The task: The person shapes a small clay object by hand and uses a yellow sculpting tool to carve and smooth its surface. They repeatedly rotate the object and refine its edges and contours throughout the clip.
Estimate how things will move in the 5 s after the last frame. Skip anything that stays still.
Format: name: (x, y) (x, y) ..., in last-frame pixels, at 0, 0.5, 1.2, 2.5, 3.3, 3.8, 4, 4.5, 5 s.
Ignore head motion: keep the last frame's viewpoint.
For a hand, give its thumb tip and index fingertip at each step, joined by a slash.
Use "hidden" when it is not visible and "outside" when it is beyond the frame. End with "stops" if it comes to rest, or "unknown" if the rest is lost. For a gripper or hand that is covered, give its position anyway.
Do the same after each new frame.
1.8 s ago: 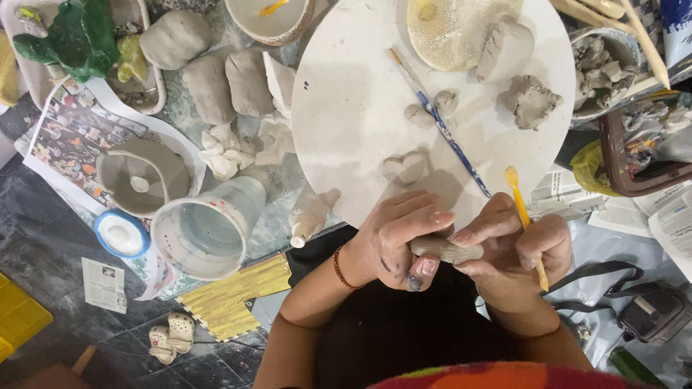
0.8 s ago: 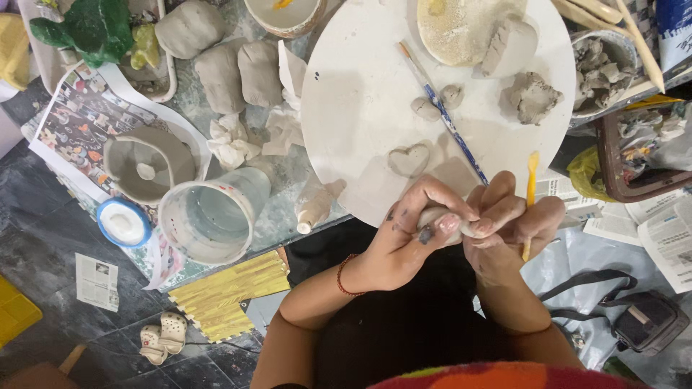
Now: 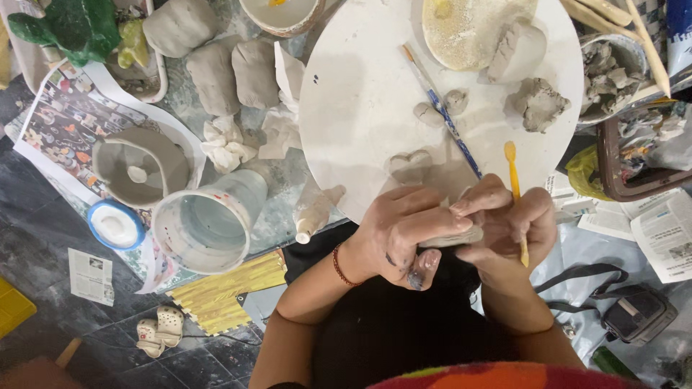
small oblong gray clay figure: (452, 238) (464, 224) (465, 233) (450, 208) (415, 303) (313, 352) outside outside outside
yellow double-ended sculpting tool: (517, 203) (551, 208) (566, 225) (523, 207) (408, 245) (352, 315) outside outside outside
left hand: (436, 246)/(455, 218) (445, 236)/(450, 210) (450, 254)/(457, 222) (436, 234)/(443, 175) (414, 312)/(417, 290) (325, 363)/(311, 340) outside/(328, 383) outside outside
right hand: (466, 250)/(510, 231) (474, 237)/(540, 237) (492, 247)/(541, 246) (452, 214)/(500, 221) (404, 248)/(406, 231) (338, 325)/(334, 314) outside outside outside

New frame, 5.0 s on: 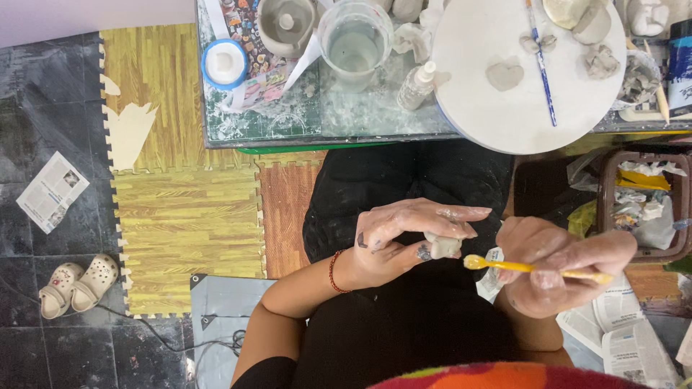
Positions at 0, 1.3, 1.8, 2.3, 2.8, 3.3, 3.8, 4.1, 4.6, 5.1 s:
small oblong gray clay figure: (444, 245) (448, 239) (447, 247) (440, 200) (457, 191) (462, 192) (457, 190) (461, 196) (462, 188) (465, 183)
yellow double-ended sculpting tool: (536, 269) (532, 235) (519, 221) (537, 228) (515, 238) (503, 239) (500, 235) (502, 234) (525, 240) (504, 239)
left hand: (437, 251)/(453, 233) (440, 240)/(451, 223) (460, 253)/(450, 230) (444, 214)/(446, 156) (457, 202)/(478, 186) (468, 210)/(486, 187) (459, 207)/(482, 179) (466, 210)/(485, 182) (459, 199)/(484, 163) (464, 197)/(488, 159)
right hand: (543, 272)/(552, 260) (552, 225)/(548, 221) (536, 206)/(537, 208) (591, 229)/(553, 236) (518, 250)/(499, 238) (495, 239)/(525, 240) (496, 234)/(521, 239) (496, 238)/(509, 237) (504, 241)/(504, 239) (487, 232)/(510, 238)

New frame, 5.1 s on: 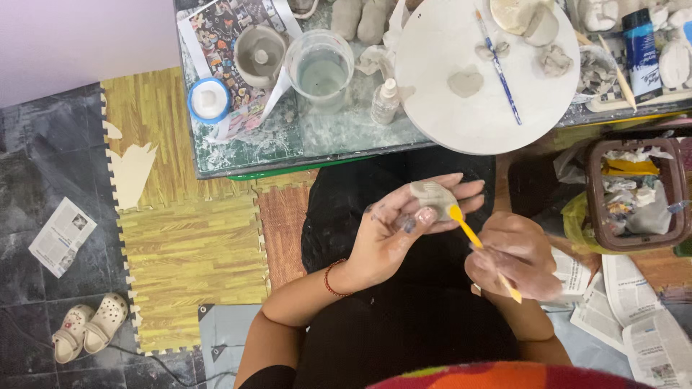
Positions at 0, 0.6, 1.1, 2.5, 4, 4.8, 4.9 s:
small oblong gray clay figure: (434, 198) (433, 188) (430, 201) (442, 201) (463, 222) (474, 209) (474, 208)
yellow double-ended sculpting tool: (483, 252) (486, 247) (541, 205) (552, 203) (568, 245) (557, 259) (549, 254)
left hand: (432, 211)/(454, 175) (427, 201)/(453, 165) (439, 216)/(451, 188) (451, 211)/(468, 188) (476, 237)/(498, 211) (480, 227)/(493, 189) (479, 226)/(492, 192)
right hand: (467, 246)/(488, 250) (474, 243)/(486, 239) (560, 205)/(547, 192) (568, 202)/(554, 193) (558, 254)/(605, 227) (592, 270)/(544, 256) (604, 274)/(562, 250)

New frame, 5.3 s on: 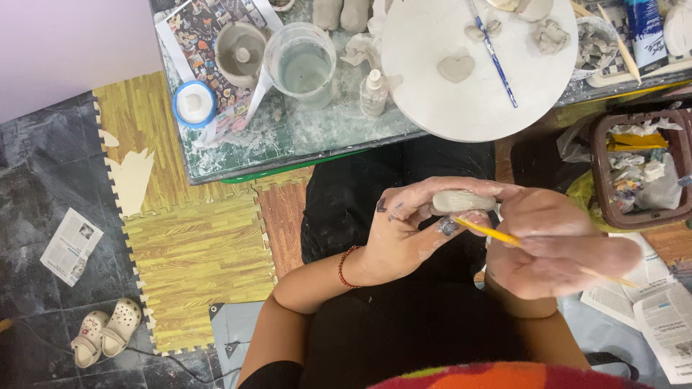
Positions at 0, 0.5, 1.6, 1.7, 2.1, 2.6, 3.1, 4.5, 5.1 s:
small oblong gray clay figure: (464, 201) (463, 191) (467, 183) (465, 183) (453, 191) (456, 196) (458, 198) (450, 196) (454, 204)
yellow double-ended sculpting tool: (541, 251) (540, 231) (527, 226) (546, 243) (581, 227) (545, 238) (554, 234) (549, 223) (555, 227)
left hand: (469, 220)/(481, 194) (469, 214)/(481, 184) (470, 207)/(485, 175) (471, 205)/(485, 173) (466, 208)/(476, 183) (464, 216)/(477, 189) (468, 215)/(481, 191) (463, 212)/(476, 187) (466, 217)/(480, 194)
right hand: (543, 256)/(553, 238) (550, 245)/(546, 218) (511, 224)/(518, 219) (519, 230)/(537, 220) (526, 240)/(550, 227) (513, 242)/(540, 229) (510, 239)/(518, 223) (528, 245)/(533, 214) (549, 242)/(559, 218)

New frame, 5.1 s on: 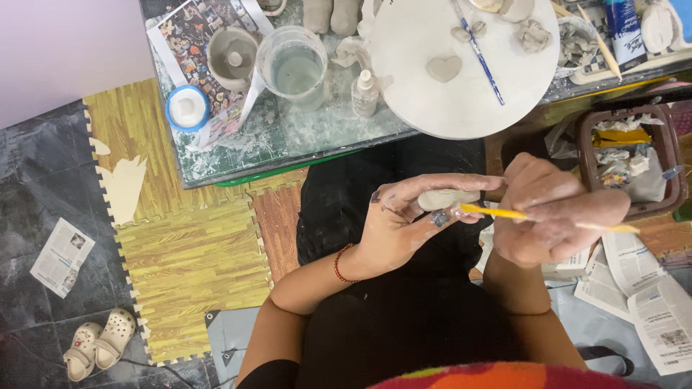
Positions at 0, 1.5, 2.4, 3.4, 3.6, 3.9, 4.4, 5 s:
small oblong gray clay figure: (447, 199) (465, 181) (467, 202) (442, 195) (448, 199) (450, 203) (447, 200) (447, 195)
yellow double-ended sculpting tool: (547, 219) (561, 177) (559, 195) (576, 197) (557, 214) (534, 224) (528, 212) (512, 211)
left hand: (459, 211)/(472, 188) (440, 185)/(448, 169) (451, 196)/(456, 183) (427, 208)/(434, 181) (435, 212)/(439, 188) (441, 221)/(443, 191) (432, 212)/(441, 183) (440, 205)/(447, 178)
right hand: (542, 235)/(551, 211) (457, 195)/(527, 194) (460, 210)/(513, 208) (660, 258)/(584, 206) (590, 228)/(565, 214) (527, 220)/(556, 211) (513, 205)/(533, 199) (502, 204)/(533, 198)

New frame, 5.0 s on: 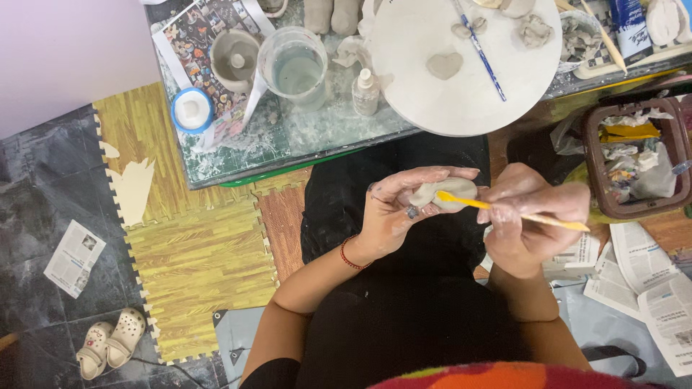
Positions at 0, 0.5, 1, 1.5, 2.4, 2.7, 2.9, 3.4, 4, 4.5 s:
small oblong gray clay figure: (447, 194) (444, 193) (437, 183) (380, 167) (413, 174) (422, 171) (422, 167) (329, 155) (327, 153) (361, 178)
yellow double-ended sculpting tool: (511, 211) (527, 208) (518, 188) (502, 152) (487, 154) (501, 157) (497, 144) (343, 70) (426, 106) (411, 209)
left hand: (440, 205)/(447, 178) (438, 206)/(447, 173) (428, 196)/(437, 157) (391, 174)/(378, 151) (410, 192)/(412, 136) (397, 178)/(414, 141) (404, 174)/(421, 144) (323, 173)/(304, 123) (326, 174)/(317, 132) (366, 209)/(353, 143)
right hand: (502, 204)/(533, 198) (515, 191)/(539, 190) (513, 172)/(531, 175) (499, 180)/(488, 161) (426, 174)/(472, 169) (430, 176)/(484, 177) (431, 170)/(481, 161) (327, 73)/(338, 59) (425, 91)/(449, 92) (403, 216)/(419, 217)

